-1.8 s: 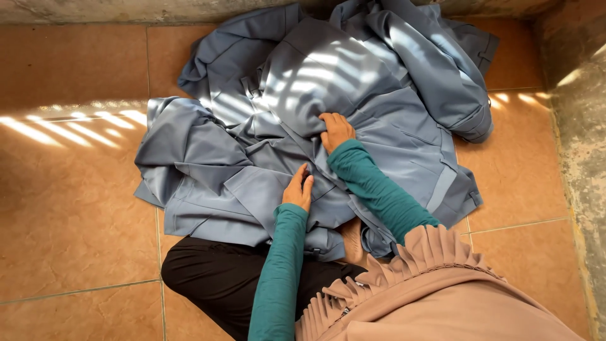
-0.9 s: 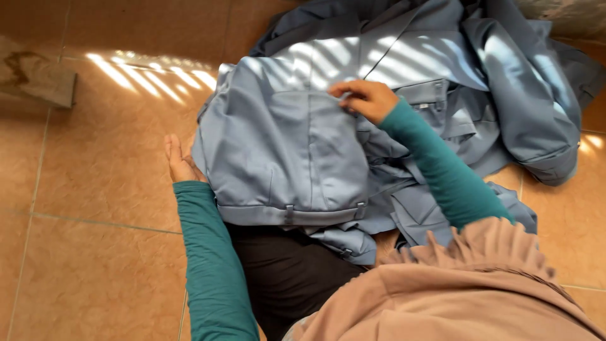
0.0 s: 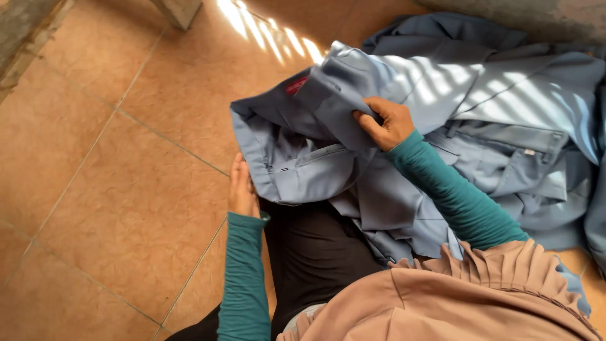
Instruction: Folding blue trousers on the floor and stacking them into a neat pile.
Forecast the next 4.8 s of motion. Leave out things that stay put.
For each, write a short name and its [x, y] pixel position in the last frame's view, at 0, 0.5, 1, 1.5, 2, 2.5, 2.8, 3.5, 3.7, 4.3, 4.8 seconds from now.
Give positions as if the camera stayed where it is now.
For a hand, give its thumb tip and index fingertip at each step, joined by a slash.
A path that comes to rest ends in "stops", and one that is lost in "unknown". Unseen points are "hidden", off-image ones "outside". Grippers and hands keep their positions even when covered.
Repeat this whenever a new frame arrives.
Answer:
blue trousers: [369, 109] [355, 122] [344, 122] [292, 140] [218, 180] [165, 236] [159, 244] [130, 301] [121, 306] [102, 306] [125, 300]
left hand: [242, 164]/[239, 154] [232, 197]/[213, 180] [237, 186]/[202, 183] [180, 198]/[144, 199] [133, 290]/[107, 307] [199, 280]/[169, 264] [159, 297]/[152, 287] [204, 267]/[200, 255] [170, 284]/[162, 271] [159, 312]/[142, 300] [192, 281]/[190, 273]
right hand: [359, 118]/[353, 108] [282, 180]/[270, 174] [267, 205]/[248, 204] [301, 195]/[305, 184] [226, 235]/[221, 231] [187, 264]/[189, 261] [214, 245]/[215, 241] [217, 239]/[220, 234] [233, 204]/[237, 202] [212, 180]/[207, 187] [241, 171]/[242, 154]

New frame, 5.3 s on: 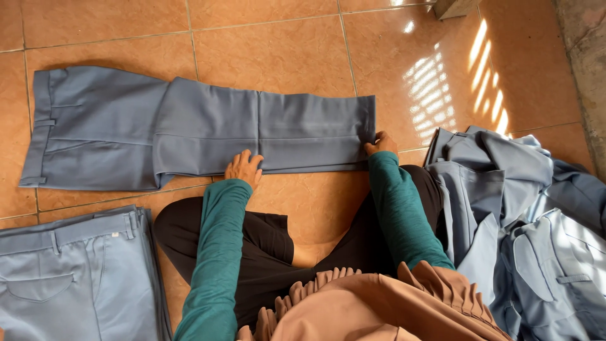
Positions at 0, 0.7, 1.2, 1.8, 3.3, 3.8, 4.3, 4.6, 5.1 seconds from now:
blue trousers: [199, 128] [201, 128] [198, 130] [222, 132] [221, 137] [222, 137] [221, 134] stops
left hand: [259, 172]/[259, 160] [246, 175]/[248, 159] [249, 183]/[251, 165] [269, 182]/[268, 154] [236, 167]/[225, 158] [282, 161]/[276, 141] [282, 156]/[268, 138] [282, 155]/[268, 138] [286, 156]/[274, 139]
right hand: [369, 144]/[375, 140] [369, 153]/[375, 142] [361, 150]/[379, 141] [385, 135]/[389, 128] [327, 149]/[326, 137] [274, 165]/[275, 144] [327, 130]/[343, 114] [312, 125]/[322, 106] [342, 144]/[356, 127]

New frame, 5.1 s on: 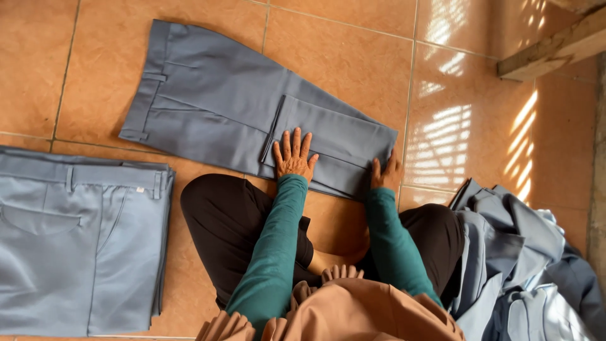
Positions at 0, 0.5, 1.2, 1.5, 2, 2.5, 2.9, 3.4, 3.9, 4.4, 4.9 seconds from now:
blue trousers: [260, 112] [265, 114] [333, 151] [330, 144] [349, 150] [343, 152] [343, 151] [339, 155] [338, 155] [340, 156] [320, 148]
left hand: [317, 155]/[309, 134] [305, 155]/[288, 135] [369, 216]/[356, 207] [357, 223]/[358, 212] [307, 159]/[291, 149] [287, 182]/[278, 150] [314, 172]/[312, 152] [310, 170]/[303, 151] [309, 169]/[301, 151] [295, 171]/[268, 155] [276, 161]/[279, 155]
right hand: [373, 160]/[393, 147] [399, 168]/[392, 166] [368, 141]/[373, 121] [335, 182]/[340, 162] [364, 182]/[359, 166] [379, 176]/[382, 159] [314, 172]/[319, 153] [378, 158]/[392, 148] [386, 162]/[397, 148] [346, 190]/[362, 165] [324, 224]/[339, 176]

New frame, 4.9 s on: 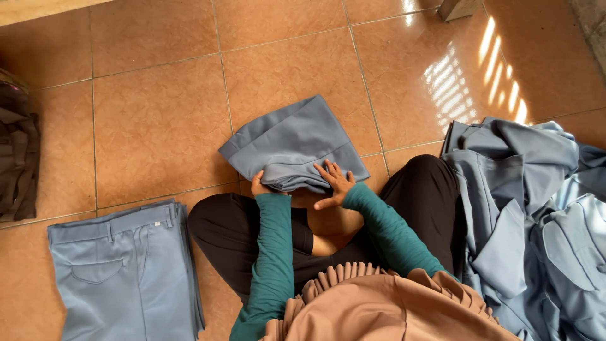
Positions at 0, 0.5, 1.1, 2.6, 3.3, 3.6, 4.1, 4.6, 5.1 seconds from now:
blue trousers: [292, 147] [260, 139] [291, 129] [105, 295] [108, 288] [97, 291] [91, 296] stops
left hand: [259, 171]/[265, 167] [262, 106]/[236, 105] [291, 160]/[282, 179] outside outside outside [142, 245]/[118, 251] [147, 241]/[124, 245] [176, 195]/[151, 188]
right hand: [314, 209]/[315, 164] [307, 180]/[302, 179] [324, 165]/[323, 164] [157, 236]/[162, 210] [168, 238]/[169, 203] [175, 223]/[159, 200] [153, 241]/[140, 224] [155, 236]/[142, 219] [184, 191]/[179, 171]

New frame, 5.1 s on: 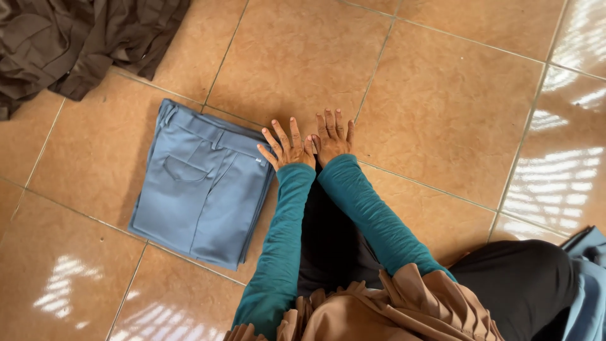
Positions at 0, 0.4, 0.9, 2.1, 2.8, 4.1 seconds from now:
left hand: [309, 138]/[292, 119] [324, 139]/[307, 121] [392, 149]/[380, 127] outside outside [578, 340]/[601, 288]
right hand: [311, 136]/[318, 114] [326, 138]/[334, 117] [392, 149]/[410, 131] outside outside outside

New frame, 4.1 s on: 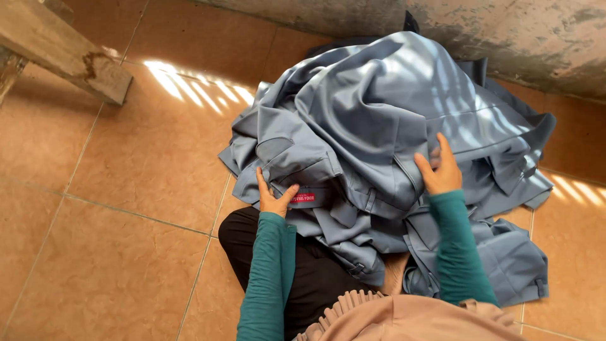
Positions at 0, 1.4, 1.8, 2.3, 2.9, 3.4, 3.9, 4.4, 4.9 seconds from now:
blue trousers: [388, 123] [303, 197] [309, 192] [224, 238] [267, 218] [273, 230] [253, 215] [241, 206] [220, 202]
left hand: [297, 184]/[257, 165] [232, 303]/[239, 298] [242, 319]/[247, 316] [196, 294]/[197, 296] [177, 290]/[173, 294] [163, 303]/[175, 290] [163, 246]/[169, 252] [126, 233]/[129, 235] [114, 324]/[126, 335]
right hand: [416, 158]/[439, 137] [248, 204]/[236, 198] [232, 179]/[244, 159] [181, 109]/[187, 114] [207, 279]/[187, 287] [203, 297]/[165, 310] [256, 245]/[243, 249] [271, 216]/[274, 207] [231, 225]/[232, 220]

